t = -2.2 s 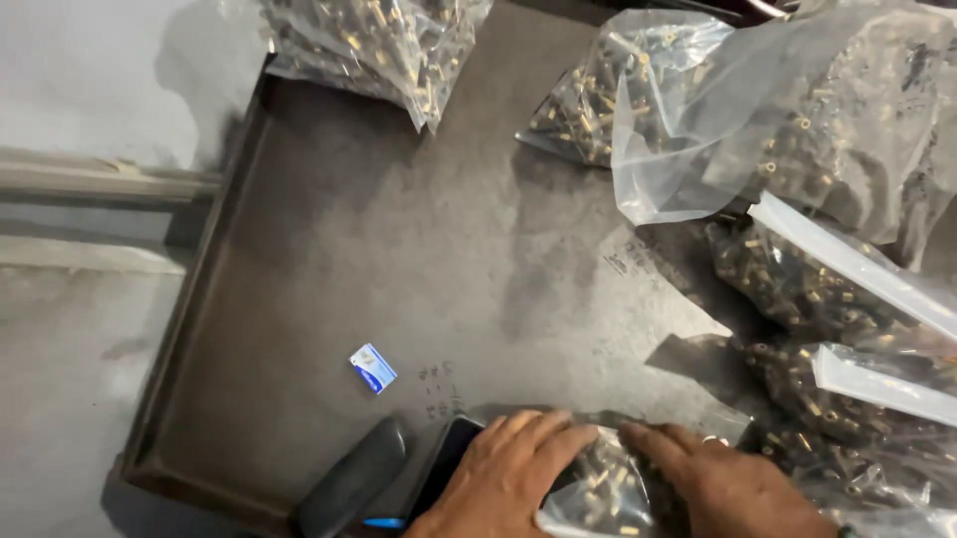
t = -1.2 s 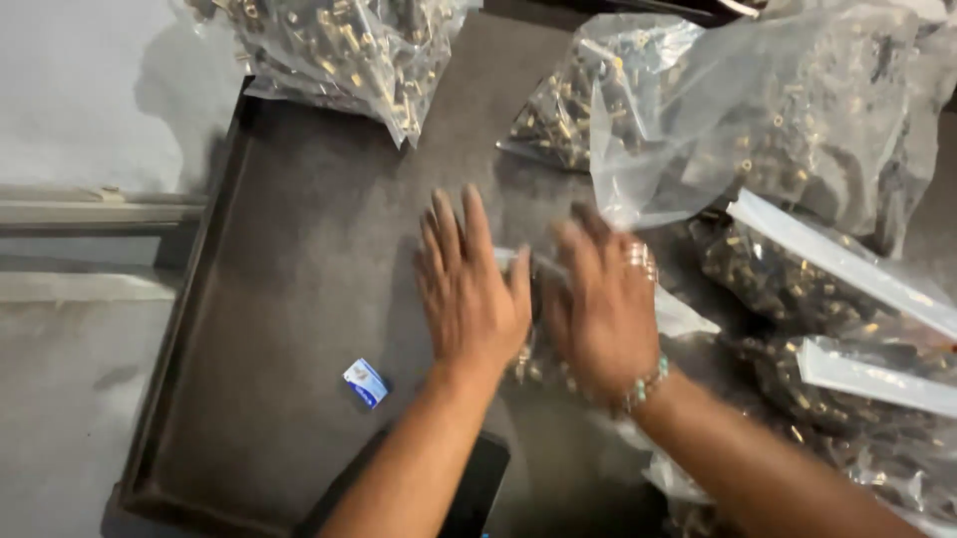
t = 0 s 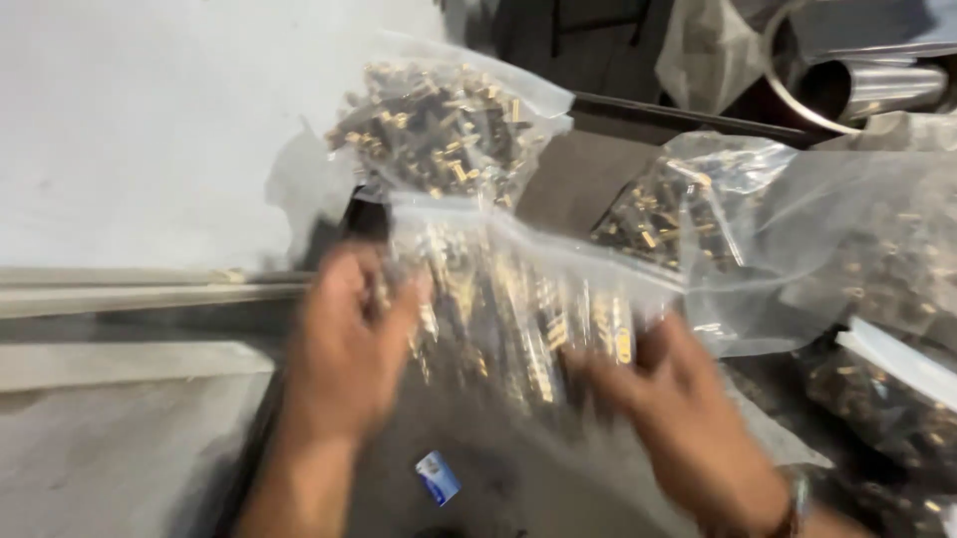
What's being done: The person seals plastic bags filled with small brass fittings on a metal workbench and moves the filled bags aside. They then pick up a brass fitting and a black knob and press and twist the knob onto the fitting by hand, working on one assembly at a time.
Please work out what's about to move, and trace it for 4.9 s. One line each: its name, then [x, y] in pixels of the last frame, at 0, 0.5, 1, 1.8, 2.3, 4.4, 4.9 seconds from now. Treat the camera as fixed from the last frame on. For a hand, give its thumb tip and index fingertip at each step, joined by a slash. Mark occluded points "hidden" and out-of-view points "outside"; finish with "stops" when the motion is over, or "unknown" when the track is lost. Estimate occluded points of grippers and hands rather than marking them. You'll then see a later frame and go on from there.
clear bag of brass fittings: [516, 306] [410, 82] [482, 129] stops
clear bag of brass fittings: [890, 392] [874, 377] [858, 362] [732, 426] [576, 426] [436, 269] [436, 269]
clear bag of brass fittings: [905, 505] [905, 505] [905, 505] [905, 505] [905, 505] outside [678, 486]
left hand: [426, 284]/[404, 275] [351, 27]/[346, 46] unknown
right hand: [574, 355]/[596, 320] [454, 57]/[478, 73] [817, 406]/[851, 333] [767, 492]/[758, 366] [581, 383]/[590, 321] outside [682, 450]/[687, 349]

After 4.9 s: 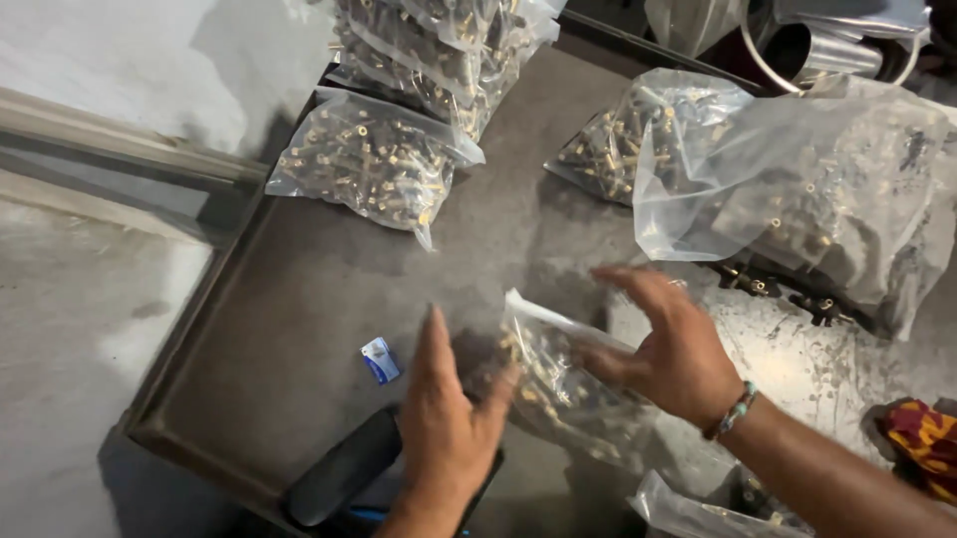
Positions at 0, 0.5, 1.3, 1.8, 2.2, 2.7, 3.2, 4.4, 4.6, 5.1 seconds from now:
clear bag of brass fittings: [576, 381] [558, 339] [604, 338] [342, 148] [364, 152] [335, 116] stops
clear bag of brass fittings: [695, 516] [695, 516] [695, 516] [679, 497] [669, 487] [660, 477] [552, 358] [550, 359] [529, 359] [356, 238]
left hand: [515, 368]/[430, 309] [535, 275]/[486, 219] [552, 333]/[500, 308] [265, 147]/[228, 133] [297, 168]/[273, 137] [581, 491]/[564, 378] [543, 326]/[473, 267] [533, 369]/[482, 341] [527, 366]/[471, 344] [326, 209]/[277, 170]
right hand: [584, 359]/[599, 270] [548, 283]/[561, 233] [651, 351]/[646, 358] [407, 149]/[424, 149] [583, 389]/[570, 330] [700, 523]/[669, 421] [556, 306]/[584, 239] [602, 379]/[620, 366] [611, 381]/[622, 349] [492, 265]/[505, 210]

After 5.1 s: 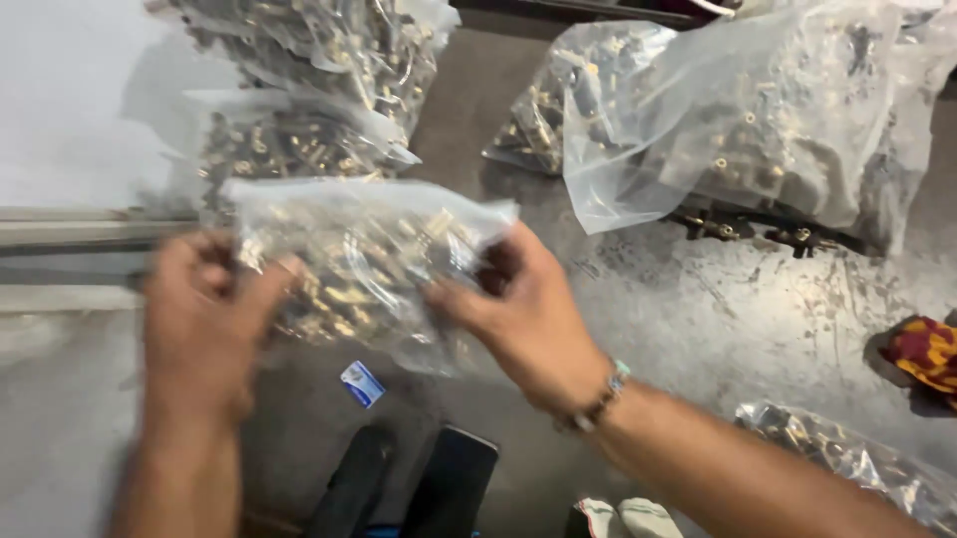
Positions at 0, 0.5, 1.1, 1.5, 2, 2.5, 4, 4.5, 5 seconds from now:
clear bag of brass fittings: [366, 269] [313, 145] [313, 145] [313, 145] [313, 145] [313, 145] hidden hidden hidden
clear bag of brass fittings: [852, 460] [852, 460] [825, 516] [755, 501] [702, 521] [706, 488] [149, 162] [397, 197] [397, 197]
left hand: [289, 266]/[244, 242] [205, 112]/[110, 70] outside/[719, 458] [646, 496]/[684, 400] [671, 507]/[626, 454] [682, 480]/[652, 394] [101, 115]/outside [495, 360]/[476, 295] outside
right hand: [431, 288]/[442, 230] [494, 292]/[497, 237] outside outside/[834, 502] outside/[775, 518] [703, 487]/[761, 435] [267, 218]/[310, 155] outside outside

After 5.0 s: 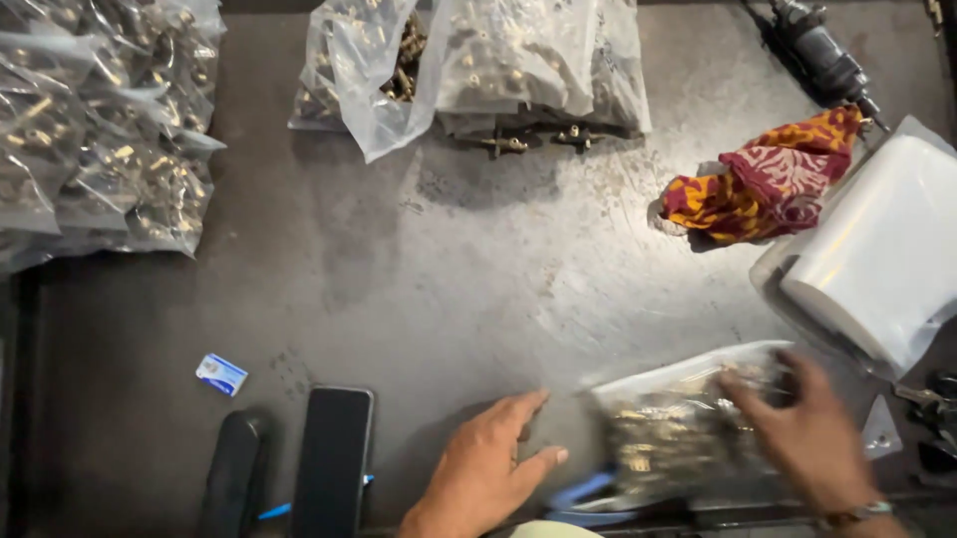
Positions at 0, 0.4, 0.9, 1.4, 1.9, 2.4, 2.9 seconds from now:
clear bag of brass fittings: [695, 426] [529, 400] [515, 389] [515, 395] [428, 391] outside outside
left hand: [557, 458]/[541, 400] [488, 413]/[450, 344] [507, 360]/[462, 300] [474, 402]/[428, 379] [364, 404]/[306, 373] outside outside
right hand: [726, 383]/[787, 361] [592, 391]/[614, 340] [534, 337]/[553, 278] [559, 396]/[565, 381] [482, 380]/[494, 348] outside [158, 315]/[153, 277]

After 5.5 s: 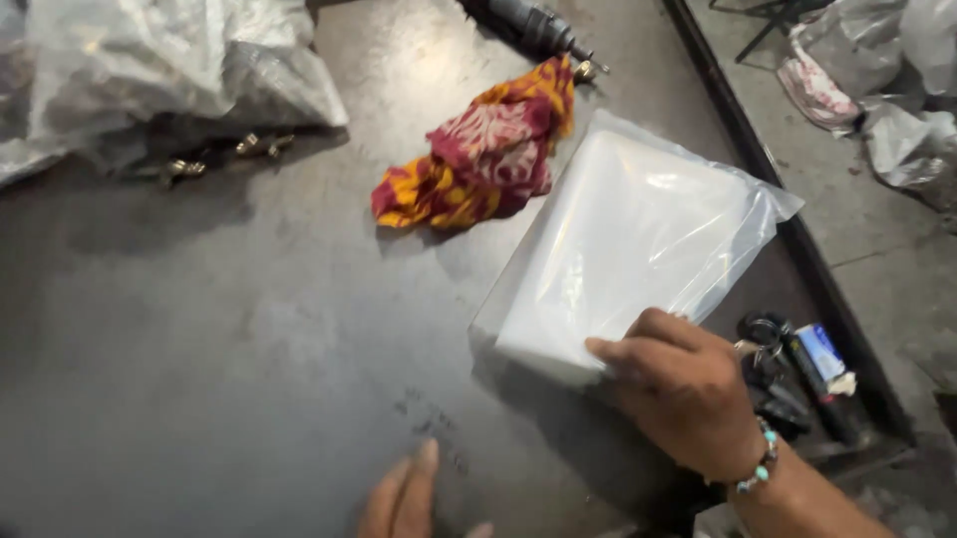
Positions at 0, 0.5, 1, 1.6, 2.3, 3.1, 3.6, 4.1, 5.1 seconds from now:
stack of empty plastic bags: [628, 251] [439, 340] [174, 327] [14, 287] [16, 265] stops
red and yellow patterned cloth: [481, 157] [481, 157] [481, 157] [481, 157] [481, 157] [521, 238] [483, 246] [516, 253] [516, 253]
brass valve fitting: [176, 170] [176, 170] [176, 170] [176, 170] [254, 151] [612, 480] stops
brass valve fitting: [262, 146] [262, 146] [262, 146] [262, 146] [283, 150] [611, 406] stops
brass valve fitting: [585, 70] [585, 70] [585, 70] [585, 70] [585, 70] [585, 70] [587, 76] [663, 131] [900, 303]
right hand: [621, 366]/[598, 340] outside [622, 483]/[627, 457] [608, 463]/[615, 431] [610, 449]/[611, 422] [611, 115]/[600, 61] [575, 95]/[584, 77] unknown

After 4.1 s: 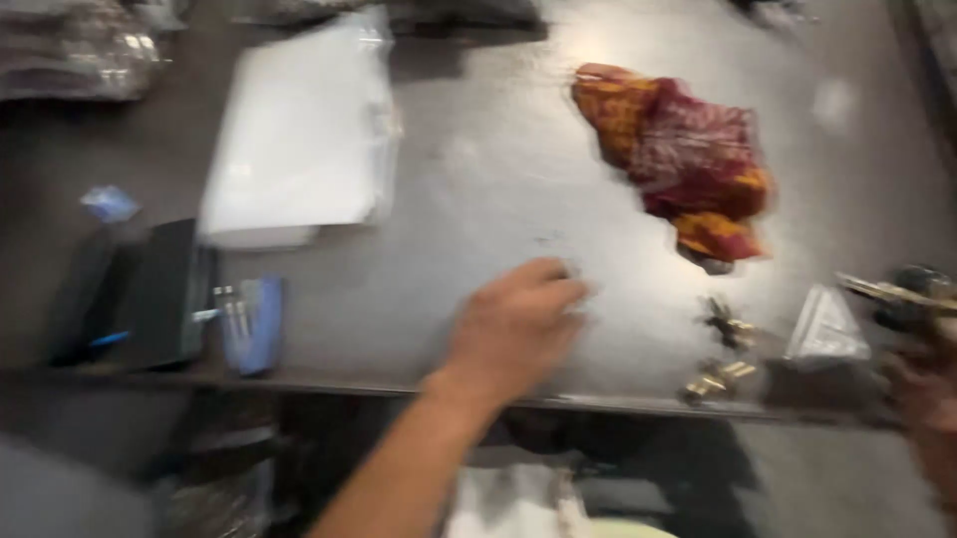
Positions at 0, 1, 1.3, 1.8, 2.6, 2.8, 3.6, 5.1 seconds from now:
brass valve fitting: [806, 148] outside outside [810, 364] [719, 411] [711, 417] [700, 416] [734, 493]
black knob: hidden hidden hidden [711, 375] [714, 416] [678, 411] [703, 434] [684, 481]
left hand: [579, 322]/[583, 295] [932, 392]/outside [908, 378]/[909, 373] [697, 390]/[697, 364] [688, 431]/[698, 408] [658, 423]/[658, 398] [670, 440]/[686, 437] [667, 495]/[667, 471]

